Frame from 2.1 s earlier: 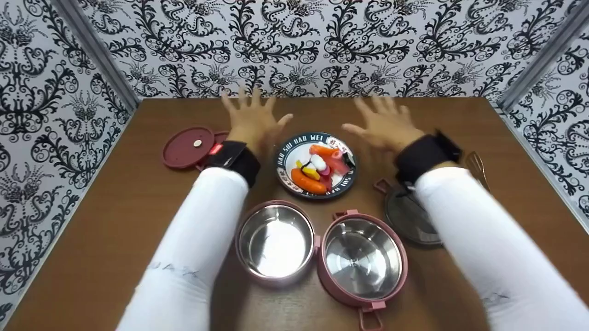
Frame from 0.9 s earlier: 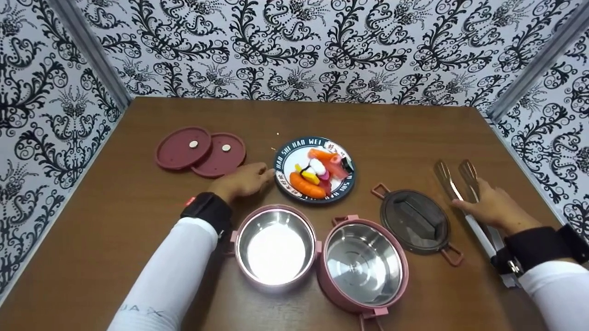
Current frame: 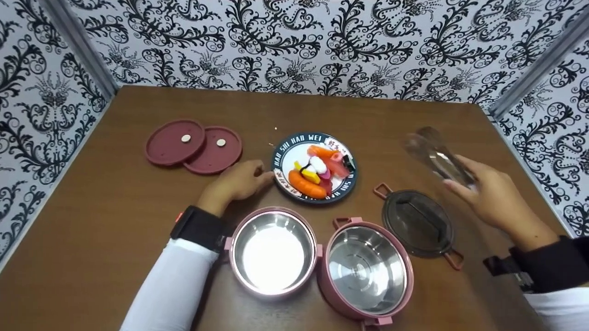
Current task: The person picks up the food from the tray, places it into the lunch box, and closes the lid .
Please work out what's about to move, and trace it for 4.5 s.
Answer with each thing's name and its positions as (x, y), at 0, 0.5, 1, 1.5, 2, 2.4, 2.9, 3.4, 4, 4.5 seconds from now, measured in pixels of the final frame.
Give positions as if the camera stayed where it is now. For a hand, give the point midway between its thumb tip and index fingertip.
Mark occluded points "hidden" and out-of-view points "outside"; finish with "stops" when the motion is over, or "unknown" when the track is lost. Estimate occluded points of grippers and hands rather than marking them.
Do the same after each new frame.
metal tongs: (465, 179) (403, 184) (395, 186) (396, 186) (399, 187) (388, 194) (359, 229) (351, 235) (361, 226) (379, 194)
maki roll with green center: (348, 162) (348, 162) (348, 162) (353, 161) (351, 161) (332, 163) (284, 212) (277, 228) (277, 249) (277, 249)
right hand: (452, 170) (395, 175) (384, 179) (385, 180) (389, 180) (376, 186) (337, 224) (322, 235) (332, 222) (360, 188)

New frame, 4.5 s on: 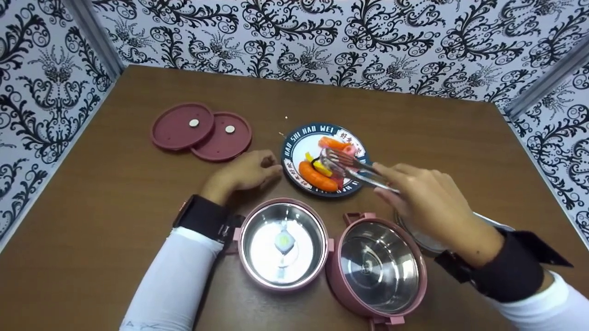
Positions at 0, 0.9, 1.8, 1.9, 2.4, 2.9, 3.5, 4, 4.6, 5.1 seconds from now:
metal tongs: (405, 189) (398, 178) (398, 181) (400, 180) (404, 190) (382, 229) (367, 251) (371, 255) (395, 232) (398, 197)
purple and white nigiri: (329, 159) (329, 159) (332, 157) (332, 155) (323, 158) (287, 201) (271, 241) (265, 263) stops
right hand: (376, 182) (373, 170) (372, 174) (375, 172) (375, 180) (348, 219) (325, 247) (328, 249) (351, 219) (363, 189)

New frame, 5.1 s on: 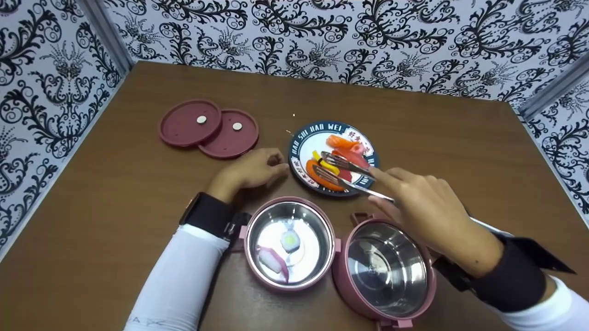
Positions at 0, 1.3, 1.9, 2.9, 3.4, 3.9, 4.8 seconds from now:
metal tongs: (408, 198) (406, 187) (413, 203) (387, 251) (392, 251) (413, 225) (400, 196)
yellow egg nigiri: (326, 163) (326, 163) (317, 169) (277, 233) (275, 243) stops
right hand: (372, 189) (375, 180) (377, 190) (342, 247) (344, 241) (372, 210) (366, 190)

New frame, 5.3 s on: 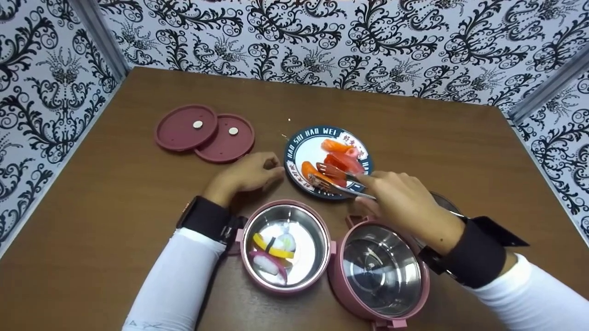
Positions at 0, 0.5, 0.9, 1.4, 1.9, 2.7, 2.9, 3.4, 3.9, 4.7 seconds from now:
metal tongs: (388, 193) (392, 199) (402, 210) (406, 250) (400, 250) (415, 205) (418, 200) (411, 199) (406, 198) (430, 216)
orange sausage: (320, 177) (317, 180) (314, 183) (299, 219) (295, 231) (299, 237) stops
right hand: (358, 192) (358, 194) (364, 201) (357, 238) (352, 237) (382, 196) (388, 192) (382, 194) (377, 195) (398, 204)

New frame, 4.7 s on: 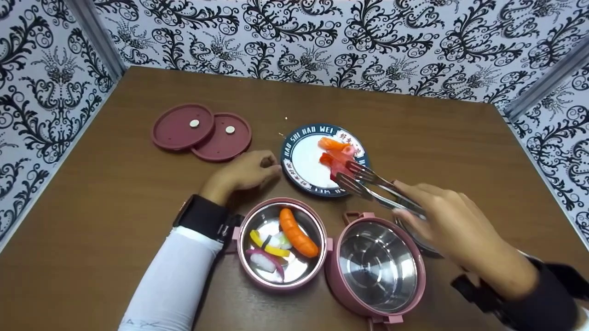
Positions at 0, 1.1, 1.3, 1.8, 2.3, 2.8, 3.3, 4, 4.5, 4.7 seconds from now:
metal tongs: (426, 211) (456, 281) (453, 280) (464, 272) (446, 230) (425, 195) (416, 191) (411, 193) (424, 200) (431, 208)
dark red tuna nigiri: (341, 172) (367, 234) (362, 238) (370, 252) stops
right hand: (395, 200) (435, 278) (431, 279) (433, 262) (417, 214) (398, 183) (390, 181) (384, 185) (396, 188) (402, 194)

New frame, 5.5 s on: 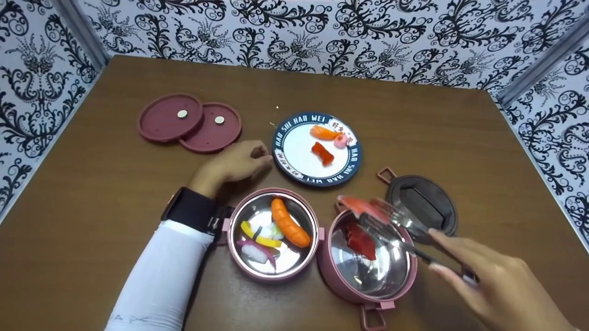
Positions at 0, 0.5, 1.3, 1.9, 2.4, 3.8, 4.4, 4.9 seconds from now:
metal tongs: (465, 269) (452, 287) (452, 274) (442, 230) (423, 183) (401, 166) (404, 183) (427, 211)
long pink fish nigiri: (363, 208) (352, 228) (353, 245) stops
small round pink sushi: (341, 142) (341, 142) (341, 142) (341, 142) (341, 142) (339, 141) (335, 151) (344, 167)
right hand: (433, 253) (422, 278) (421, 264) (408, 210) (396, 170) (376, 158) (377, 171) (397, 196)

